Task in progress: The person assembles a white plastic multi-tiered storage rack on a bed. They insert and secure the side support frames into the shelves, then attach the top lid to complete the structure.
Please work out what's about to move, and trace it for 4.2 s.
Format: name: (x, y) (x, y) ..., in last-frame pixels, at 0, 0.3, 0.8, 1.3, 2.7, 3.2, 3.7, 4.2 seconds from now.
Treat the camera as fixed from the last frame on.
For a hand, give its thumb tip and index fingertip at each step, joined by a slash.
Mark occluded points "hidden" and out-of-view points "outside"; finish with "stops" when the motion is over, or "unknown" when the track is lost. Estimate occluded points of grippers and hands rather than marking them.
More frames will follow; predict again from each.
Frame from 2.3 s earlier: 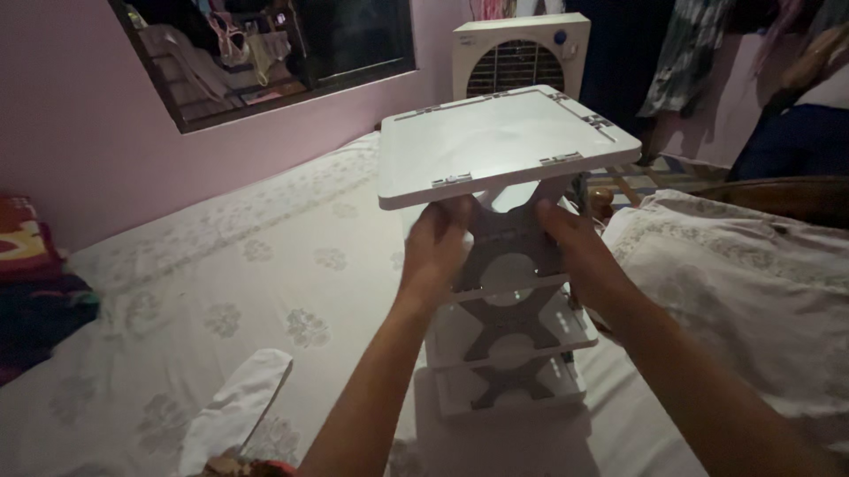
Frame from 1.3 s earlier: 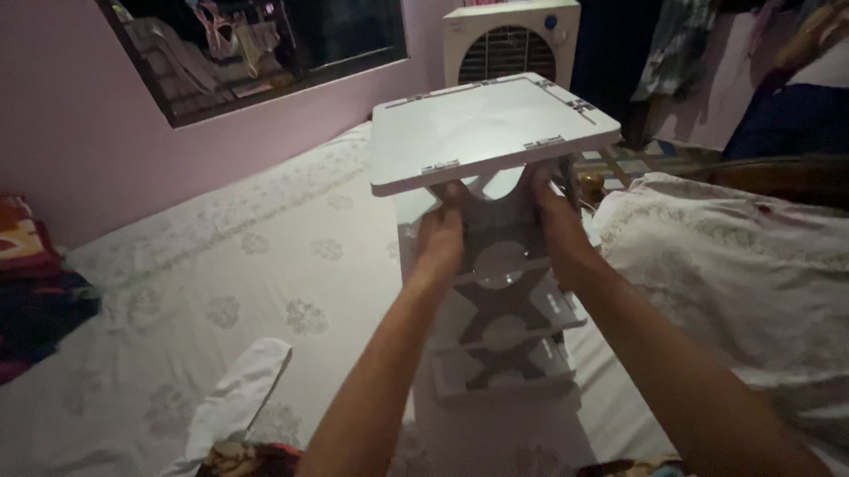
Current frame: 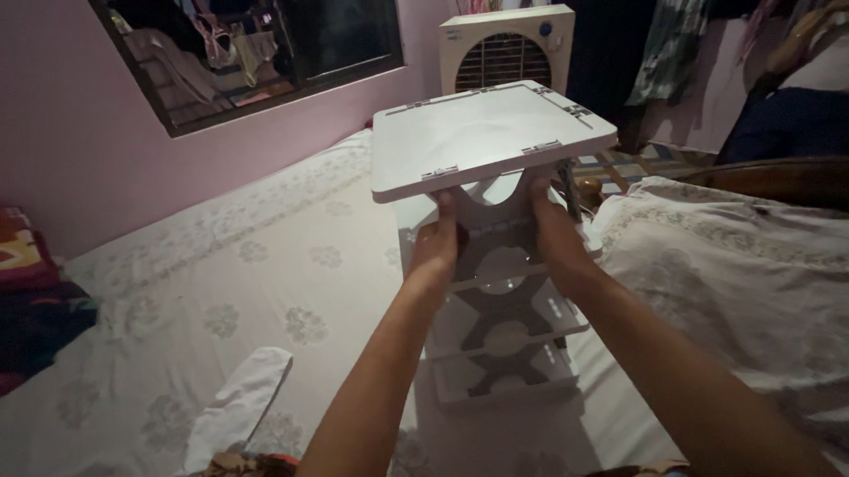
white plastic multi-tier storage rack: (497, 248) (497, 248) (498, 250) (496, 254) (496, 254) (500, 269) (508, 259) (506, 247)
left hand: (444, 193)/(454, 223) (446, 195)/(461, 233) (442, 197)/(461, 233) (474, 345)/(459, 336) (470, 395)/(468, 397) (492, 355)/(495, 361) (499, 360)/(504, 365) (426, 349)/(435, 348)
right hand: (543, 179)/(509, 212) (548, 190)/(513, 207) (534, 181)/(520, 204) (588, 295)/(569, 303) (587, 346)/(572, 349) (546, 348)/(539, 369) (556, 348)/(556, 342) (594, 327)/(597, 328)

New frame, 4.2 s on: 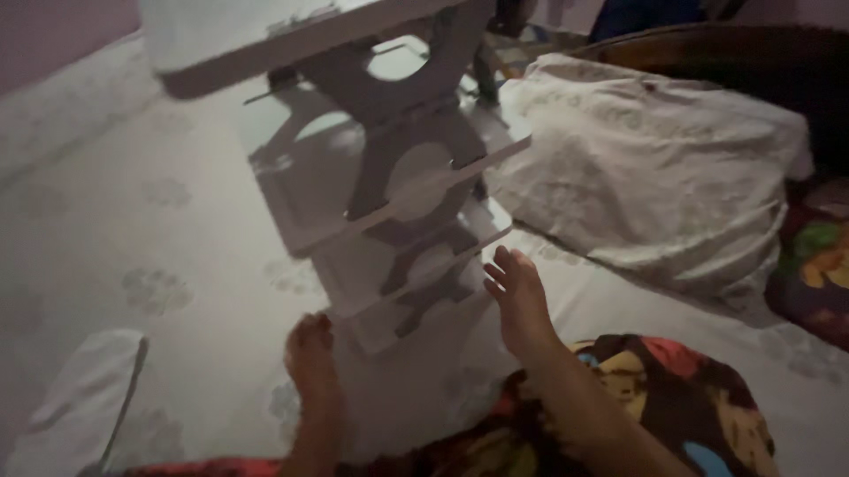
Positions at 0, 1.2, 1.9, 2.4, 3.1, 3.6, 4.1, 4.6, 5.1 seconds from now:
white plastic multi-tier storage rack: (391, 166) (384, 190) (401, 194) (398, 170) (420, 160) (433, 178) (428, 181) (428, 183) (411, 201)
left hand: (306, 319)/(319, 312) (422, 313)/(416, 314) (463, 306)/(463, 324) (346, 334)/(312, 345) (391, 323)/(368, 314) (391, 328)/(370, 310) (392, 351)/(347, 320) (391, 354)/(331, 326) (384, 350)/(314, 330)
right hand: (507, 254)/(507, 249) (480, 187)/(478, 193) (531, 244)/(514, 246) (483, 267)/(476, 268) (514, 247)/(502, 250) (438, 305)/(449, 271) (451, 252)/(449, 250) (470, 212)/(459, 198) (471, 213)/(459, 196)

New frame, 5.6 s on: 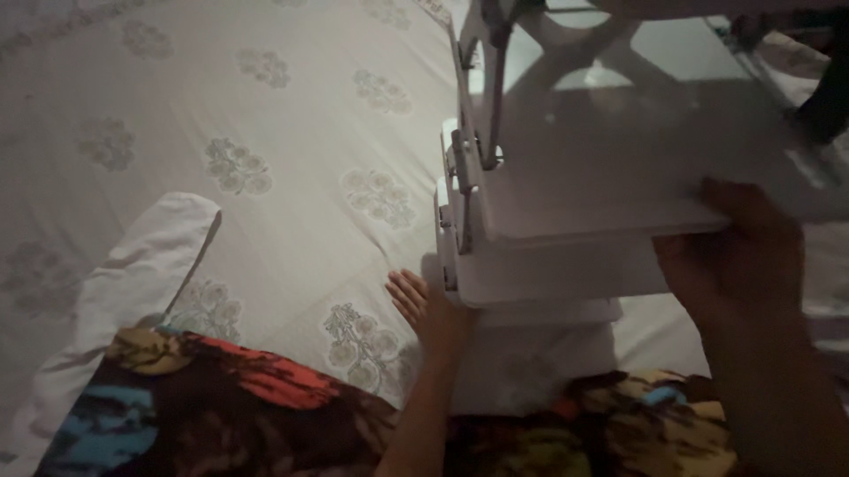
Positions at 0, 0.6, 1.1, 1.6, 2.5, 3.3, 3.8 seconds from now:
white plastic multi-tier storage rack: (624, 152) (631, 132) (625, 137) (641, 100) (642, 109) (644, 90) (628, 94)
left hand: (477, 292)/(402, 271) (485, 299)/(406, 269) (441, 244)/(411, 219) (479, 238)/(447, 208) (503, 338)/(485, 306) (500, 190)/(461, 136) (483, 177)/(445, 118)
right hand: (704, 178)/(688, 165) (720, 173)/(698, 160) (703, 189)/(682, 171) (672, 188)/(661, 189) (709, 196)/(690, 195) (639, 221)/(614, 233) (650, 221)/(623, 214)

